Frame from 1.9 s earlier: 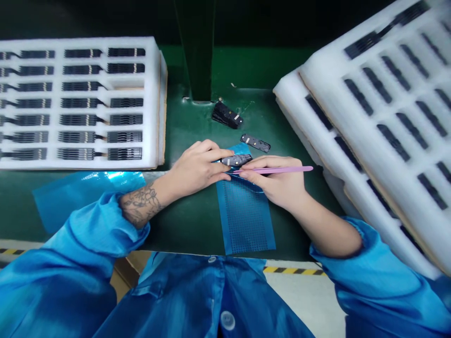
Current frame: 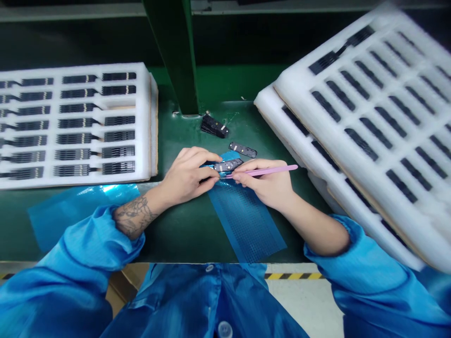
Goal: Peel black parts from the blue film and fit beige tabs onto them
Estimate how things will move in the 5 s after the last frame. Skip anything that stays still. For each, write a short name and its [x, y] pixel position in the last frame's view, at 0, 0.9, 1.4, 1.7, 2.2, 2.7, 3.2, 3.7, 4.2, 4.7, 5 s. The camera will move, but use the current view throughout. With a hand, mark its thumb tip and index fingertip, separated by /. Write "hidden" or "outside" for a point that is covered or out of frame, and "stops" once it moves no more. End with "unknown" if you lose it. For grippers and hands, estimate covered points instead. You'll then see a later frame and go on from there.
pink tweezers: [262, 172] [285, 158] stops
left hand: [216, 177]/[217, 177] [216, 177]/[223, 172] [216, 174]/[223, 168] stops
right hand: [232, 176]/[233, 174] [250, 156]/[254, 155] stops

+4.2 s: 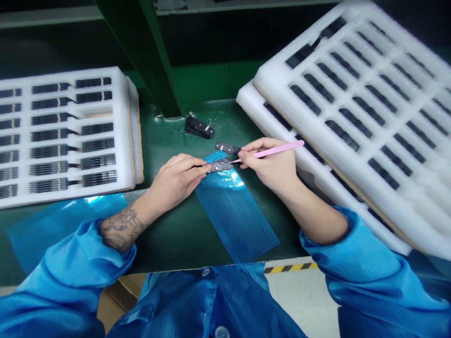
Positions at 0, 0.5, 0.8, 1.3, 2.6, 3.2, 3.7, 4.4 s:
pink tweezers: [270, 152] [269, 152] [269, 151] [269, 151] [251, 179] [245, 172] [247, 152] [269, 161]
flat black part: [219, 166] [219, 166] [219, 166] [219, 165] [217, 169] [220, 168] [230, 148] [229, 145]
left hand: [204, 177]/[211, 169] [204, 176]/[211, 170] [204, 176]/[211, 170] [205, 176]/[211, 170] [204, 176]/[210, 170] [204, 177]/[205, 174] [193, 164]/[192, 165] [209, 192]/[206, 175]
right hand: [237, 154]/[241, 153] [235, 155]/[241, 153] [236, 154]/[241, 153] [237, 153]/[242, 153] [233, 180]/[224, 162] [229, 172]/[231, 174] [234, 155]/[234, 155] [251, 158]/[234, 146]

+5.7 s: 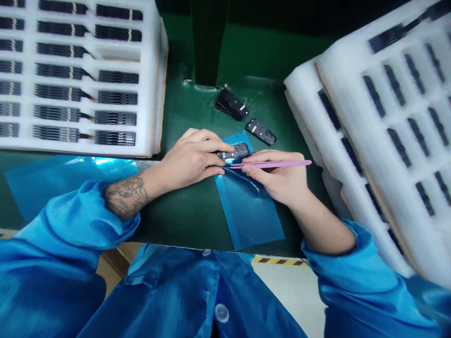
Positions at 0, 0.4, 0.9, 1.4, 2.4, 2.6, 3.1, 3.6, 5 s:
pink tweezers: [271, 164] [270, 165] [298, 150] [295, 150] [299, 146] [273, 155] [286, 141] [279, 132] [290, 129]
small stack of black parts: [261, 132] [261, 132] [261, 132] [261, 132] [261, 132] [261, 132] [261, 132] [259, 127] [272, 128]
flat black part: [233, 152] [233, 152] [233, 153] [235, 151] [235, 151] [239, 154] [261, 129] [257, 127] [271, 127]
left hand: [226, 173]/[223, 167] [226, 173]/[222, 168] [224, 179]/[228, 163] [223, 161]/[230, 157] [223, 160]/[229, 158] [222, 161]/[230, 158] [220, 159]/[221, 160] stops
right hand: [240, 168]/[241, 164] [240, 168]/[240, 166] [267, 145]/[268, 149] [263, 149]/[265, 150] [270, 142]/[270, 145] [255, 157]/[252, 151] [269, 143]/[269, 142] [261, 141]/[263, 135] [271, 137]/[268, 127]

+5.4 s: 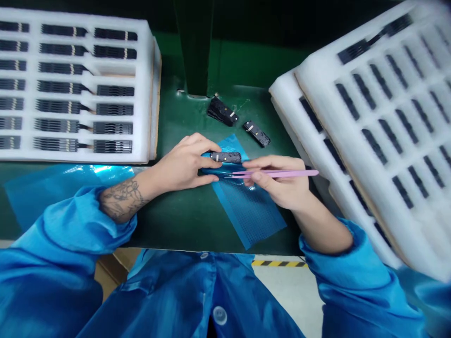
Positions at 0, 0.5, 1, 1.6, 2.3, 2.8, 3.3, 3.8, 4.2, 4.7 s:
pink tweezers: [275, 174] [268, 162] [266, 164] [284, 151] [282, 150] [281, 151] [277, 149] [281, 149] [282, 149] [287, 149]
left hand: [217, 179]/[220, 167] [217, 172]/[221, 167] [217, 172]/[220, 167] [218, 173]/[220, 167] [218, 173]/[220, 167] [217, 172]/[221, 167] [217, 180]/[220, 165] [221, 163]/[224, 161] stops
right hand: [247, 177]/[240, 169] [239, 169]/[242, 163] [237, 170]/[239, 166] [252, 149]/[257, 152] [250, 149]/[254, 153] [249, 151]/[253, 154] [248, 152]/[249, 156] [252, 151]/[254, 152] [251, 152]/[252, 153] [258, 148]/[258, 149]

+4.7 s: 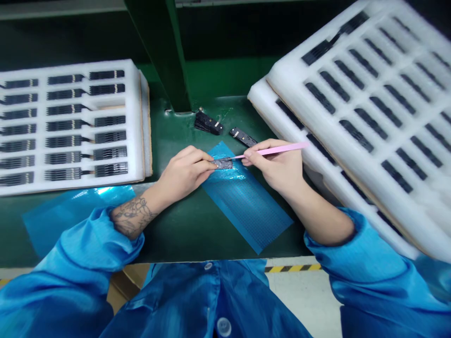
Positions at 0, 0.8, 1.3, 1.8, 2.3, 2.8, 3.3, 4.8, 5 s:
pink tweezers: [272, 150] [257, 144] [262, 169] [269, 159] [261, 157] [262, 160] [261, 160] [274, 148] [275, 148]
flat black part: [220, 164] [243, 137] stops
left hand: [213, 170]/[216, 168] [213, 171]/[213, 172] [217, 189]/[220, 174] [213, 183]/[217, 175] [216, 178]/[218, 170] stops
right hand: [244, 152]/[246, 153] [249, 145]/[245, 143] [242, 176]/[237, 178] [246, 161]/[249, 158] [234, 166]/[239, 165] [233, 168]/[239, 167] [233, 169]/[238, 168] [244, 155]/[249, 158] [244, 153]/[250, 157]

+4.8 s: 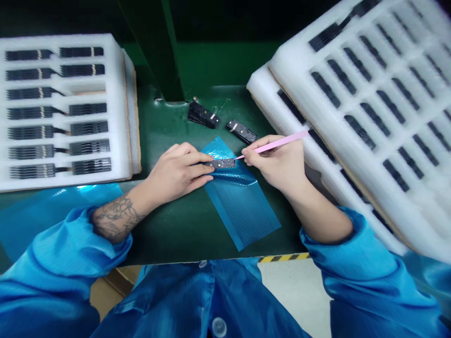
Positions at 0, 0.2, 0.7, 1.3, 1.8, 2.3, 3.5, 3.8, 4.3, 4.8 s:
pink tweezers: [273, 145] [274, 144] [244, 164] [259, 134] [252, 160] [239, 172] [244, 162] [246, 162] [241, 160] [216, 169]
small stack of black parts: [242, 132] [242, 132] [242, 132] [240, 128] [229, 154] [154, 201] [62, 87] hidden hidden hidden
flat black part: [221, 163] [221, 163] [217, 164] [240, 127] hidden hidden hidden hidden hidden hidden
second stack of black parts: hidden hidden hidden hidden hidden hidden hidden hidden [79, 68] [140, 154]
left hand: [211, 177]/[213, 169] [211, 177]/[213, 169] [210, 180]/[213, 170] [209, 180]/[210, 171] [214, 171]/[210, 144] [147, 209]/[154, 206] [72, 96]/[84, 93] [71, 73]/[82, 77] [84, 86]/[77, 83] [158, 175]/[156, 166]
right hand: [242, 151]/[246, 154] [241, 150]/[248, 153] [229, 168]/[227, 169] [247, 135]/[241, 133] [237, 164]/[237, 169] [225, 176]/[228, 174] [230, 164]/[230, 163] [230, 165]/[231, 164] [229, 163]/[229, 163] [193, 191]/[204, 182]

